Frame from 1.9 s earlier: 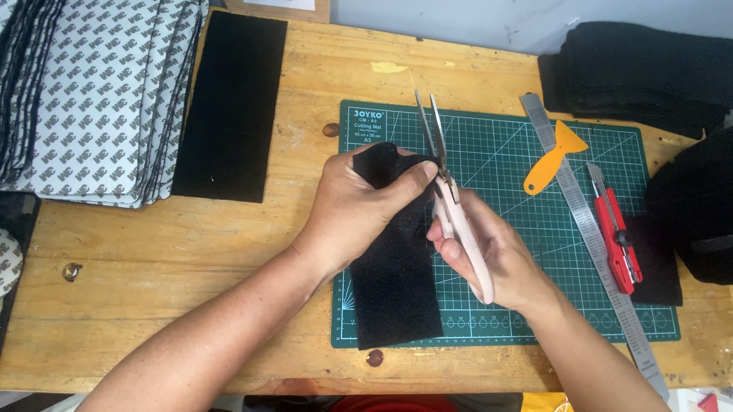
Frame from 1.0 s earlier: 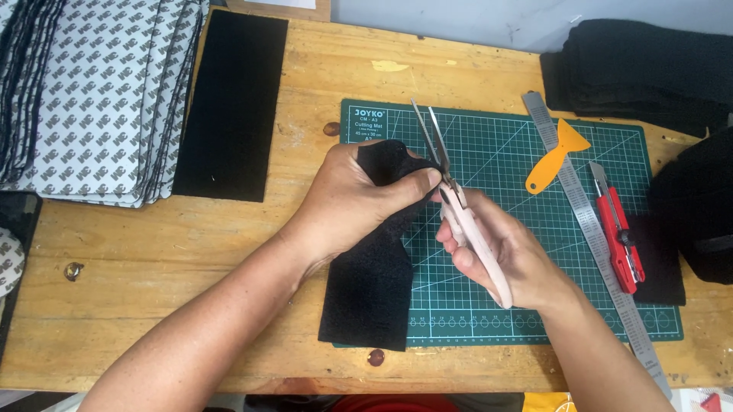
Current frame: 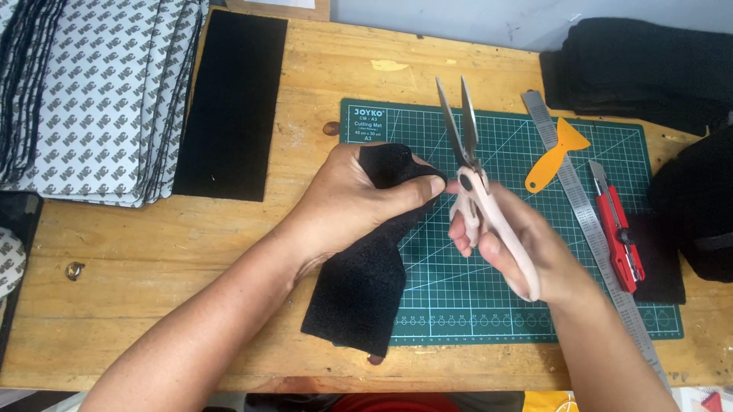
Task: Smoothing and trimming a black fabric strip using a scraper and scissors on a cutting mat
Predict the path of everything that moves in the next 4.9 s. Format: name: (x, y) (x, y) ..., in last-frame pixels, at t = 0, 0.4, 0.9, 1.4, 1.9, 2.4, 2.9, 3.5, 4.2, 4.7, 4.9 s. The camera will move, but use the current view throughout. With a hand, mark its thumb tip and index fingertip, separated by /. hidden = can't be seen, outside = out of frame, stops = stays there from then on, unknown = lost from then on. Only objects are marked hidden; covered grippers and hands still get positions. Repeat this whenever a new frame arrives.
black fabric strip: (366, 259) (371, 255) (371, 255) (370, 256) (367, 255) (375, 244) (385, 240) (399, 243) stops
pink-handled scissors: (474, 191) (469, 207) (461, 208) (461, 209) (458, 206) (479, 188) (472, 193) (456, 194) stops
left hand: (433, 187)/(433, 176) (439, 182)/(437, 170) (443, 184)/(441, 174) (440, 184)/(440, 177) (436, 181)/(435, 175) (433, 165)/(428, 155) (435, 160)/(426, 150) (434, 154)/(425, 154) (434, 153)/(423, 155) (437, 150)/(425, 160) (435, 149)/(420, 162)
right hand: (471, 240)/(447, 211) (473, 263)/(451, 223) (467, 265)/(446, 218) (468, 267)/(446, 220) (459, 253)/(441, 207) (481, 225)/(448, 193) (471, 242)/(447, 209) (451, 244)/(433, 210) (441, 241)/(431, 207) stops

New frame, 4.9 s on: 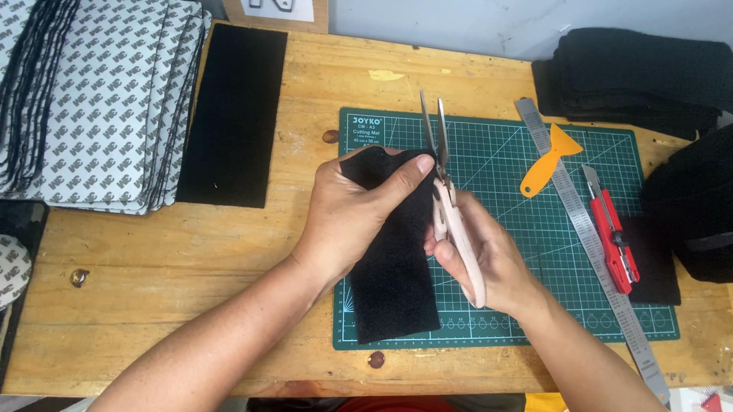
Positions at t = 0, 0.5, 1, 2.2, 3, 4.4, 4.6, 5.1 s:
pink-handled scissors: (446, 200) (444, 199) (444, 198) (447, 201) (446, 200) (471, 188) (468, 189) (452, 196)
left hand: (429, 157)/(415, 169) (430, 154)/(413, 175) (425, 155)/(414, 168) (427, 163)/(420, 166) (425, 160)/(418, 165) (427, 155)/(420, 154) stops
right hand: (437, 244)/(426, 208) (434, 244)/(424, 208) (436, 239)/(426, 209) (438, 241)/(426, 212) (438, 243)/(425, 211) (464, 226)/(441, 188) (457, 230)/(444, 186) (433, 242)/(443, 180)

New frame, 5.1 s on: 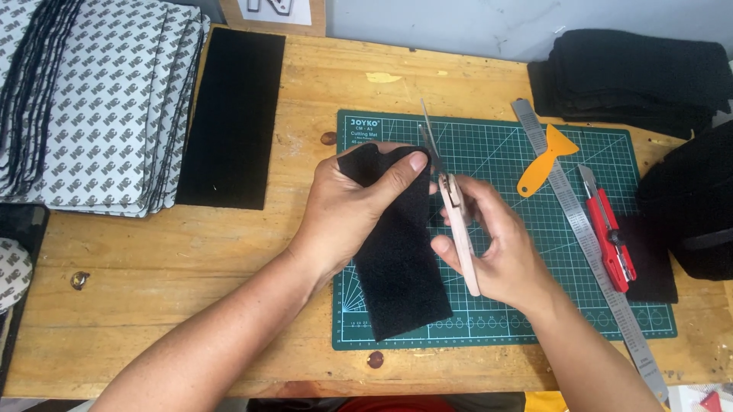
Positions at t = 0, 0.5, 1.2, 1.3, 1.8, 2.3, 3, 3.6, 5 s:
black fabric strip: (397, 245) (397, 247) (398, 247) (397, 248) (396, 247) (391, 245) (408, 267) (392, 248) (366, 255)
pink-handled scissors: (449, 197) (449, 202) (446, 201) (446, 202) (446, 197) (475, 185) (514, 149) (550, 135) (477, 174)
left hand: (424, 156)/(418, 153) (427, 160)/(421, 157) (427, 160)/(421, 160) (427, 160)/(422, 159) (423, 159)/(418, 159) (426, 159)/(418, 156) (429, 183)/(429, 189) (417, 163)/(424, 170) (410, 165)/(416, 161)
right hand: (431, 243)/(440, 181) (441, 247)/(431, 207) (438, 244)/(430, 211) (440, 244)/(431, 210) (436, 240)/(430, 207) (454, 224)/(448, 181) (457, 199)/(479, 152) (491, 175)/(512, 142) (447, 227)/(458, 184)

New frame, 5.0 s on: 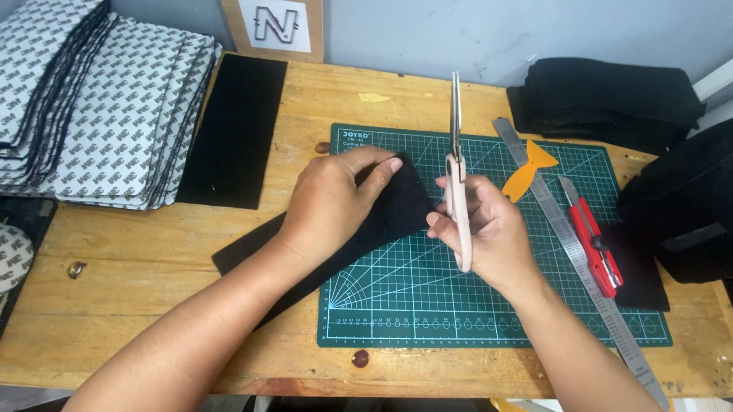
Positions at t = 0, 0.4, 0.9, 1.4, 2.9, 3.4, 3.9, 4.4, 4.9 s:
black fabric strip: (349, 247) (356, 256) (355, 262) (347, 258) (352, 256) (354, 257) stops
pink-handled scissors: (456, 174) (452, 176) (443, 181) (436, 189) (431, 194) (429, 192) (427, 194) (431, 201) (433, 202)
left hand: (391, 160)/(397, 159) (400, 173)/(400, 170) (408, 167)/(411, 163) (406, 161)/(412, 159) (407, 164)/(412, 170) (409, 170)/(412, 169) stops
right hand: (429, 224)/(439, 185) (425, 224)/(434, 186) (421, 229)/(427, 188) (426, 234)/(434, 182) (424, 231)/(432, 186) (425, 228)/(433, 186) (425, 231)/(431, 191) (426, 236)/(423, 202) (427, 242)/(422, 208)

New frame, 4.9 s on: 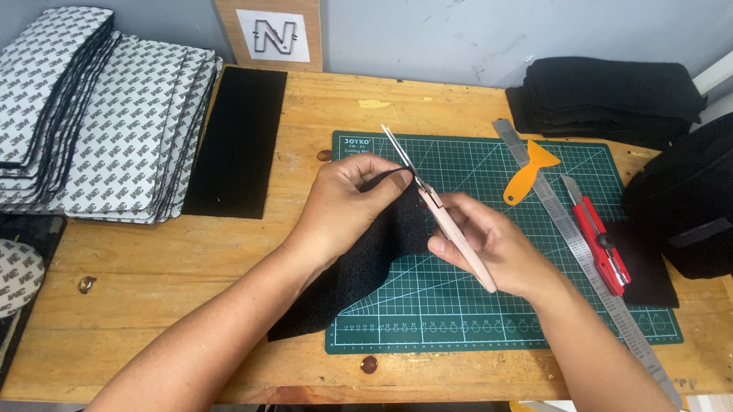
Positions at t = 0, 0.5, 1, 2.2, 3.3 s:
black fabric strip: (363, 261) (363, 261) (361, 261) (352, 265) (343, 262)
left hand: (406, 175)/(409, 172) (408, 175)/(408, 173) (410, 178)/(410, 175) (415, 184)/(415, 179) (413, 193)/(416, 185)

